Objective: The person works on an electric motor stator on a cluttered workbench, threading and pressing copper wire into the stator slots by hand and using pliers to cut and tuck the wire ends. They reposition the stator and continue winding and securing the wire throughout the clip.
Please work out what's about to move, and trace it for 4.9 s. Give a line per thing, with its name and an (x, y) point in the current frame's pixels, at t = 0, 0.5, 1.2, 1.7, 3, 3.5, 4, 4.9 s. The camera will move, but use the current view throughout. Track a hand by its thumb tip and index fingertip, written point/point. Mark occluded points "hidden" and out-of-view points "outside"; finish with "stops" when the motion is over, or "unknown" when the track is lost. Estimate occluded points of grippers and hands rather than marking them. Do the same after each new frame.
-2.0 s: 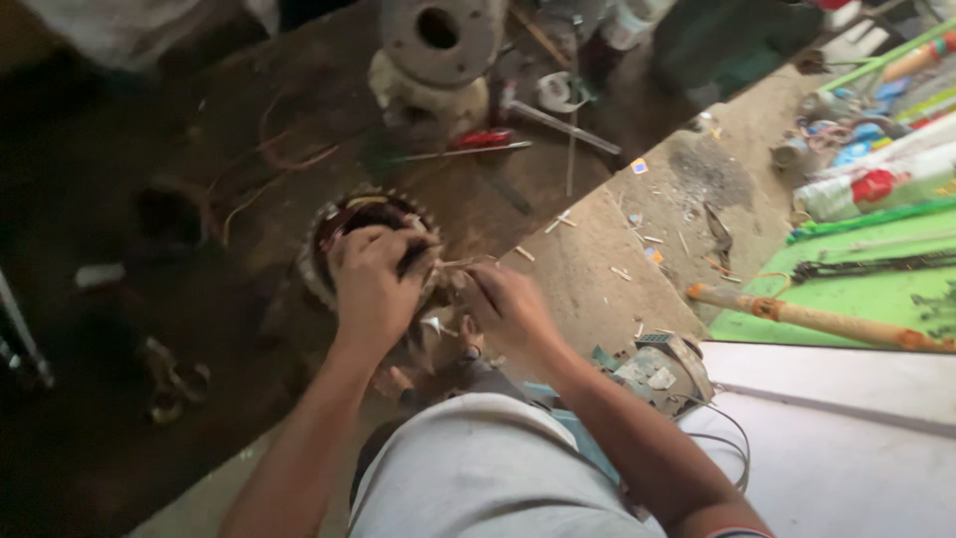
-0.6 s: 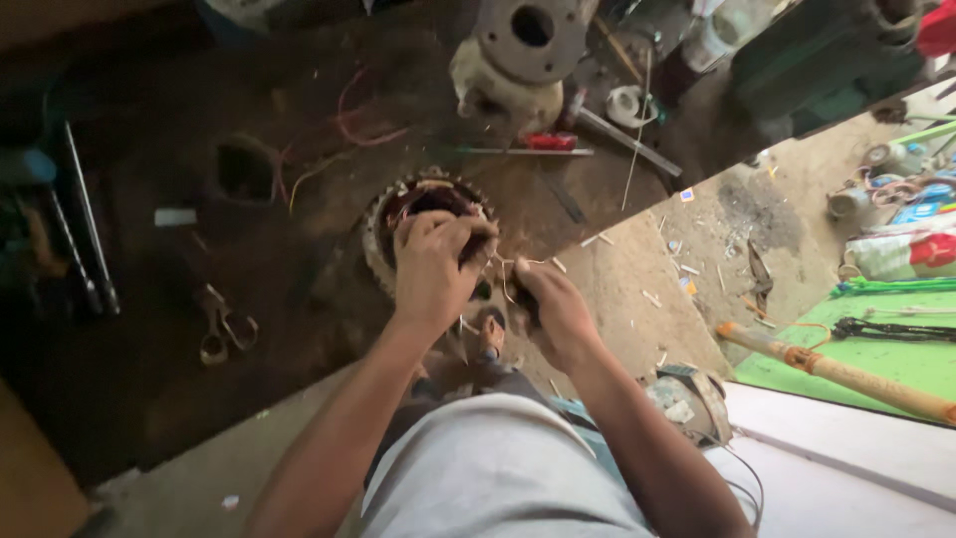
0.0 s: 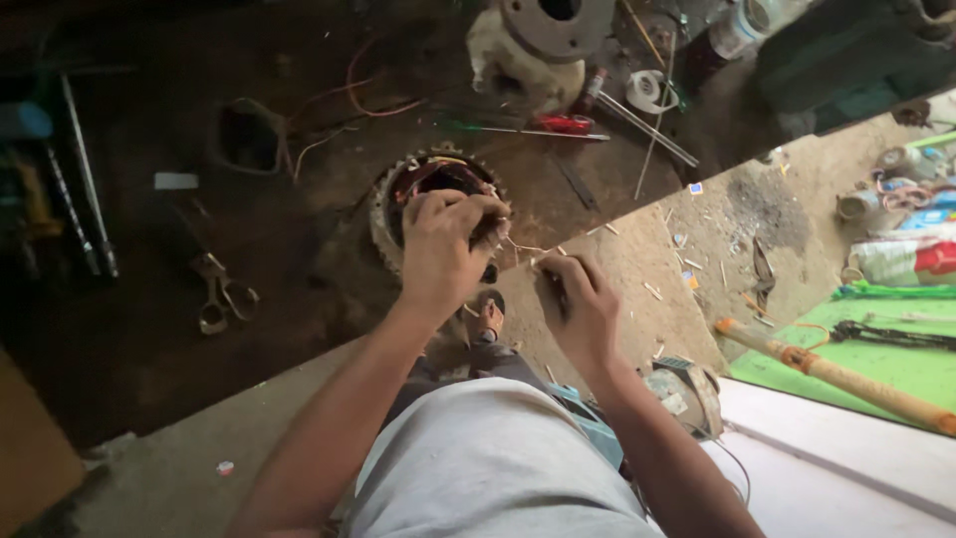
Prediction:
yellow-handled combination pliers: hidden (21, 202) (21, 202) (21, 202) (125, 289) (593, 304) (593, 259) (546, 248)
left hand: (505, 227)/(501, 211) (505, 229)/(503, 211) (503, 226)/(498, 205) (170, 166)/(152, 168) (42, 341)/(105, 366) (496, 297)/(505, 309) (537, 267)/(531, 264) (510, 262)/(504, 252)
right hand: (536, 266)/(542, 257) (533, 267)/(539, 255) (527, 240)/(527, 246) (607, 300)/(594, 302) (613, 324)/(645, 314) (596, 306)/(621, 274) (607, 291)/(591, 272) (578, 273)/(552, 246)

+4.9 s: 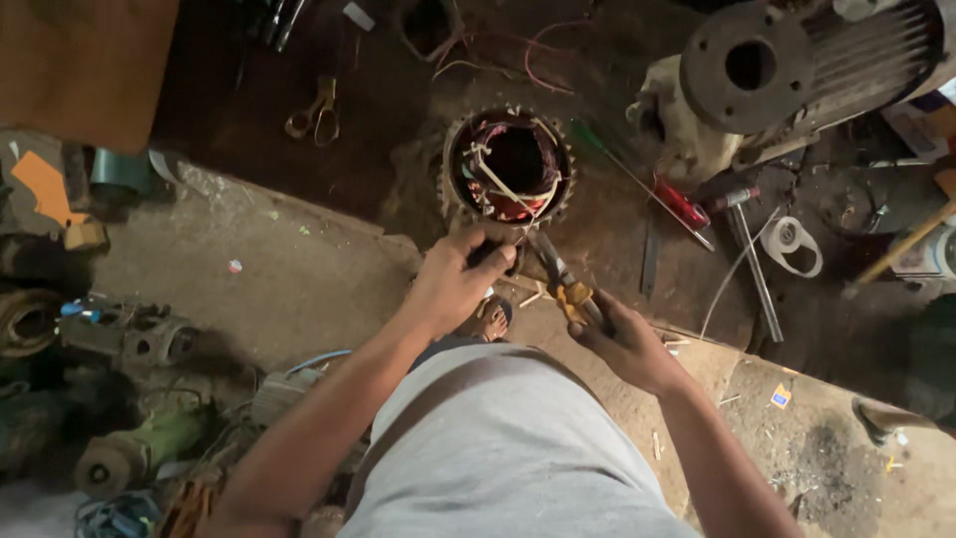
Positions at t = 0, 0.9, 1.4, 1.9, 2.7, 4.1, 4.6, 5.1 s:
yellow-handled combination pliers: (568, 291) (552, 271) (580, 329) (565, 374) (557, 366) (515, 348) (512, 350) (505, 323)
teal-handled long-nose pliers: outside outside outside (247, 15) (198, 63) (457, 249) (457, 245) (464, 245)
left hand: (509, 252)/(515, 243) (464, 224)/(480, 208) (311, 35)/(285, 1) outside outside (404, 229)/(400, 216) (405, 221)/(404, 207) (414, 231)/(402, 208)
right hand: (569, 326)/(571, 290) (553, 313)/(556, 296) (566, 362)/(579, 343) (540, 395)/(546, 391) (532, 384)/(541, 377) (490, 369)/(507, 368) (490, 370)/(507, 376) (484, 348)/(508, 352)

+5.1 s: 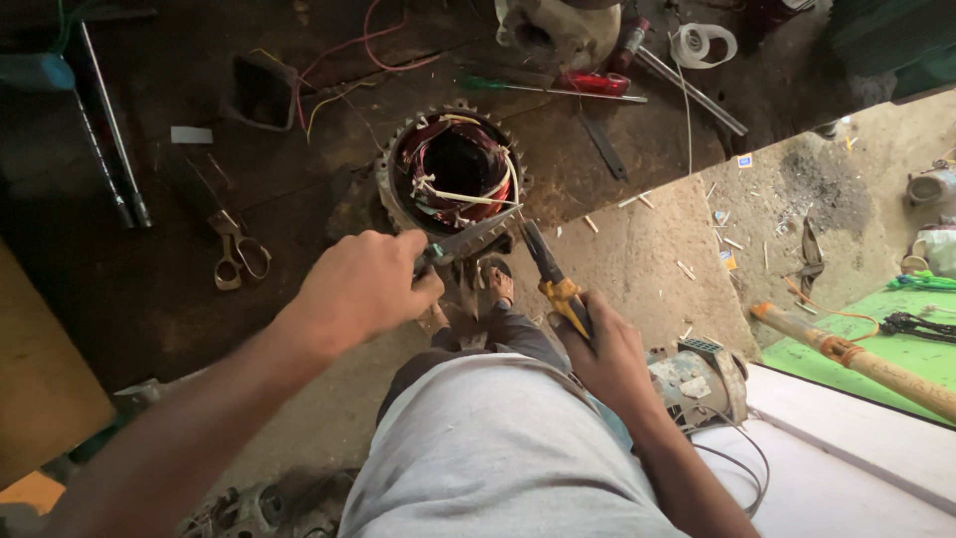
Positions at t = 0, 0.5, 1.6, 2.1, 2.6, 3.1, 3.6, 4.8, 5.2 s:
yellow-handled combination pliers: (557, 288) (560, 287) (560, 285) (559, 291) (559, 289) (556, 290) (608, 232) (608, 146) (648, 123)
teal-handled long-nose pliers: (451, 247) (450, 245) (452, 246) (453, 245) (450, 242) (452, 245) (384, 306) (291, 205) (291, 205)
left hand: (435, 279)/(407, 268) (437, 265)/(406, 261) (435, 267)/(405, 263) (435, 266)/(405, 264) (433, 263)/(407, 258) (434, 264)/(406, 259) (383, 327)/(358, 311) (522, 208)/(512, 180) (506, 204)/(497, 184)
right hand: (554, 319)/(572, 306) (543, 340)/(542, 269) (552, 315)/(579, 298) (550, 316)/(577, 297) (553, 329)/(547, 272) (564, 310)/(568, 265) (605, 256)/(607, 219) (585, 166)/(570, 134) (519, 182)/(504, 163)

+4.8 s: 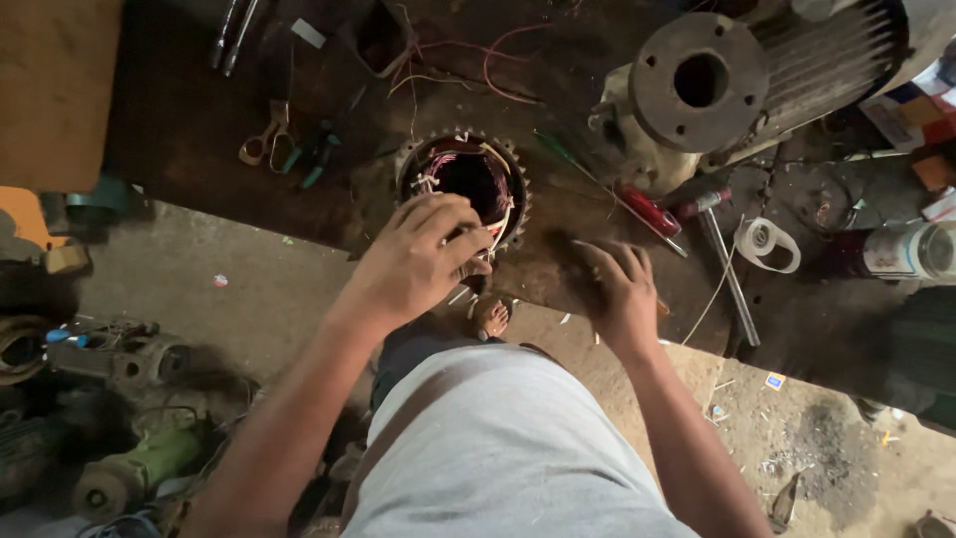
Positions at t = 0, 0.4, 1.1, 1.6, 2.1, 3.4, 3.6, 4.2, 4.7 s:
yellow-handled combination pliers: (590, 269) (620, 279) stops
left hand: (479, 267)/(485, 238) (466, 252)/(467, 232) (486, 236)/(479, 227) (488, 233)/(470, 229) (466, 236)/(465, 218) (479, 234)/(489, 218) (481, 229)/(491, 210) (481, 225)/(492, 209) (500, 233)/(501, 212)
right hand: (571, 274)/(574, 238) (495, 245)/(489, 220) (507, 232)/(508, 224) (503, 232)/(510, 221) (496, 234)/(504, 217) (523, 235)/(522, 215) (525, 235)/(520, 216) (528, 226)/(528, 212) (527, 228)/(522, 203)

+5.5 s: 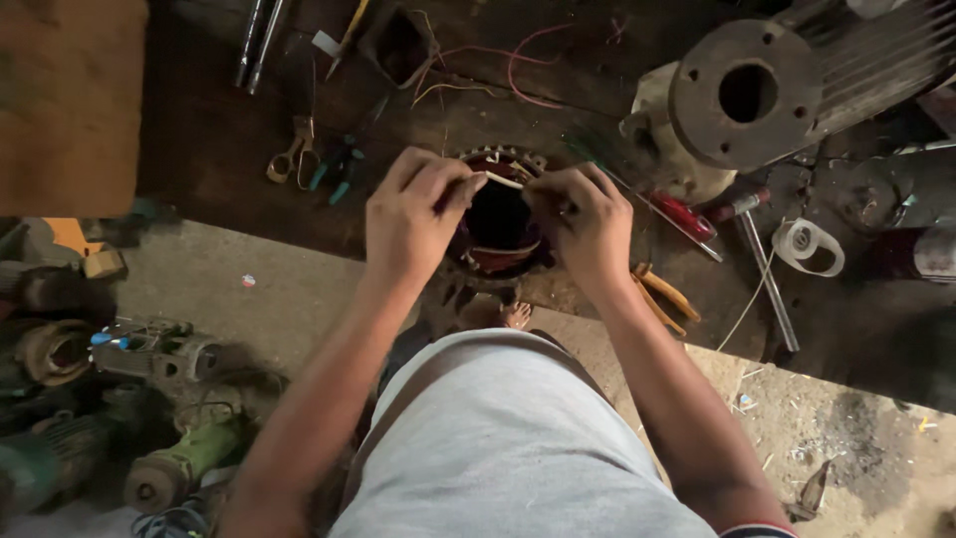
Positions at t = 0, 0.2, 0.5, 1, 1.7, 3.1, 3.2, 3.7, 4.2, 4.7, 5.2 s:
electric motor stator with copper windings: (497, 215) (494, 214) (494, 213) (493, 213) (496, 213) (497, 216) (494, 218) (443, 230) (430, 189) (411, 184) (408, 187)
left hand: (477, 183)/(460, 177) (472, 189)/(462, 178) (465, 202)/(451, 181) (440, 238)/(449, 188) (471, 196)/(450, 209) (440, 125)/(455, 125) (491, 104)/(514, 114) (386, 163)/(421, 136) (448, 277)/(384, 236) (444, 187)/(454, 177) (364, 263)/(349, 245)
right hand: (534, 200)/(542, 184) (524, 190)/(533, 176) (517, 185)/(528, 169) (515, 185)/(505, 168) (505, 186)/(504, 167) (541, 305)/(565, 261) (530, 315)/(562, 270) (519, 229)/(521, 188) (436, 37)/(453, 44) (519, 247)/(512, 220) (473, 300)/(469, 277)

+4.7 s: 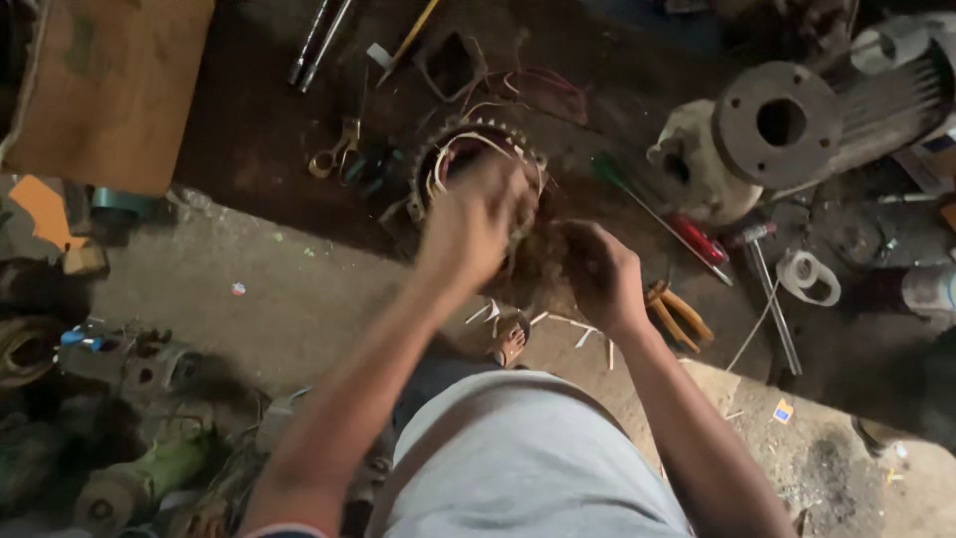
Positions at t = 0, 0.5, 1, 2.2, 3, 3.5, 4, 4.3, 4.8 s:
thin copper wire piece: hidden hidden hidden (539, 286) (539, 286) (586, 335) (530, 284) (527, 272) (564, 268)
left hand: (519, 179)/(525, 173) (419, 252)/(403, 235) (297, 313)/(292, 301) (501, 273)/(510, 255) (489, 275)/(513, 254) (499, 298)/(510, 282) (526, 279)/(529, 271) (517, 283)/(529, 241) (531, 294)/(541, 271)
right hand: (567, 248)/(563, 222) (526, 292)/(523, 270) (412, 277)/(397, 253) (598, 303)/(596, 294) (617, 293)/(613, 283) (777, 422)/(737, 409) unknown

